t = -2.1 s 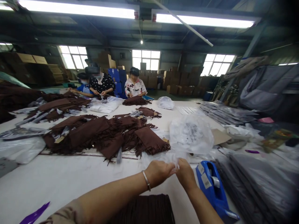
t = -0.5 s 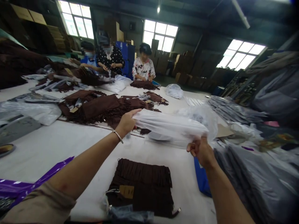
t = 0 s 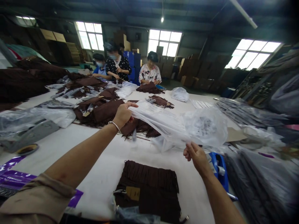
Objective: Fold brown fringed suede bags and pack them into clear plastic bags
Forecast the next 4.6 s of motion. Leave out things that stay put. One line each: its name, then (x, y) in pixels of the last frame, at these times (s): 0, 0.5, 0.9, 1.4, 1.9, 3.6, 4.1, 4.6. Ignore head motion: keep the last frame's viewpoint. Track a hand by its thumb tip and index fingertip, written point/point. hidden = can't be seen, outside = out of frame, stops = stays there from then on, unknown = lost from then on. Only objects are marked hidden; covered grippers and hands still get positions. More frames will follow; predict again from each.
clear plastic bag: (161, 124) (161, 115) (147, 107) (156, 125) (165, 145) (145, 201) (157, 164) (140, 173)
brown fringed suede bag: (149, 192) (149, 192) (149, 192) (149, 192) (149, 192) (142, 209) (157, 168) hidden
left hand: (131, 113)/(137, 106) (132, 107)/(138, 100) (122, 95)/(125, 88) (126, 125)/(127, 111) (142, 148)/(144, 147) outside (110, 141)/(109, 155) (99, 175)/(95, 184)

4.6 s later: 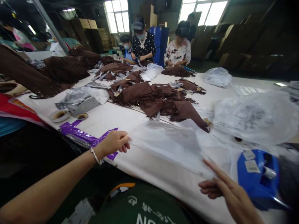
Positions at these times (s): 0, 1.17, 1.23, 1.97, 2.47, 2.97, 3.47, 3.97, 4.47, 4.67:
clear plastic bag: (166, 146) (166, 154) (166, 154) (166, 160) (167, 160) (168, 159) (170, 153) stops
right hand: (216, 176)/(209, 164) (198, 201)/(199, 188) (196, 201)/(198, 189) (190, 205)/(188, 194) (199, 199)/(195, 180) (198, 198)/(184, 184) (203, 196)/(188, 180) (200, 198)/(195, 182) (196, 203)/(191, 205) (191, 199)/(190, 205)

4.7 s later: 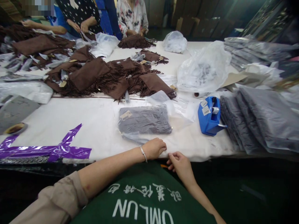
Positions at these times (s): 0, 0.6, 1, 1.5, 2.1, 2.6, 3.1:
left hand: (166, 149)/(165, 151) (169, 145)/(166, 147) (166, 141)/(164, 145) (171, 149)/(164, 148) (165, 140)/(160, 144) (166, 143)/(160, 146) (162, 155)/(164, 153)
right hand: (169, 154)/(170, 158) (167, 151)/(165, 154) (167, 151)/(165, 154) (166, 153)/(164, 155) (169, 160)/(167, 165) (209, 161)/(210, 161) (225, 167)/(226, 168)

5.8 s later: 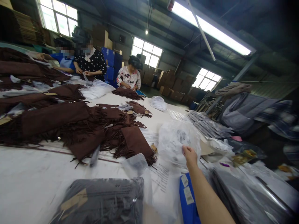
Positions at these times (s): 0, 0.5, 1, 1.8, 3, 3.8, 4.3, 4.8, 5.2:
clear plastic bag: (100, 202) (100, 202) outside outside (110, 221) outside outside outside outside
brown fringed suede bag: (100, 202) (100, 202) (100, 202) (100, 202) (100, 202) (100, 202) outside outside outside

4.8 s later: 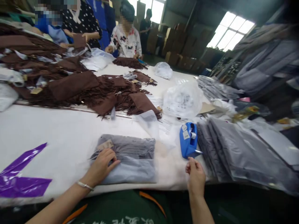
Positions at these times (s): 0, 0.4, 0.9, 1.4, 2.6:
piece of clear tape: hidden (199, 151) (198, 148) (183, 164) (128, 156)
right hand: (190, 160)/(187, 159) (202, 151)/(198, 150) (203, 150)/(207, 145) (182, 165)/(194, 154) (135, 152)/(137, 158)

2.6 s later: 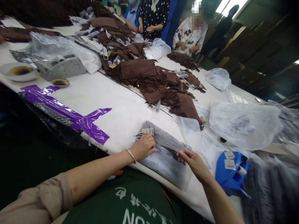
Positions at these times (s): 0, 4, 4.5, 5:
clear plastic bag: (164, 154) hidden hidden outside
brown fringed suede bag: (164, 151) hidden hidden (270, 166)

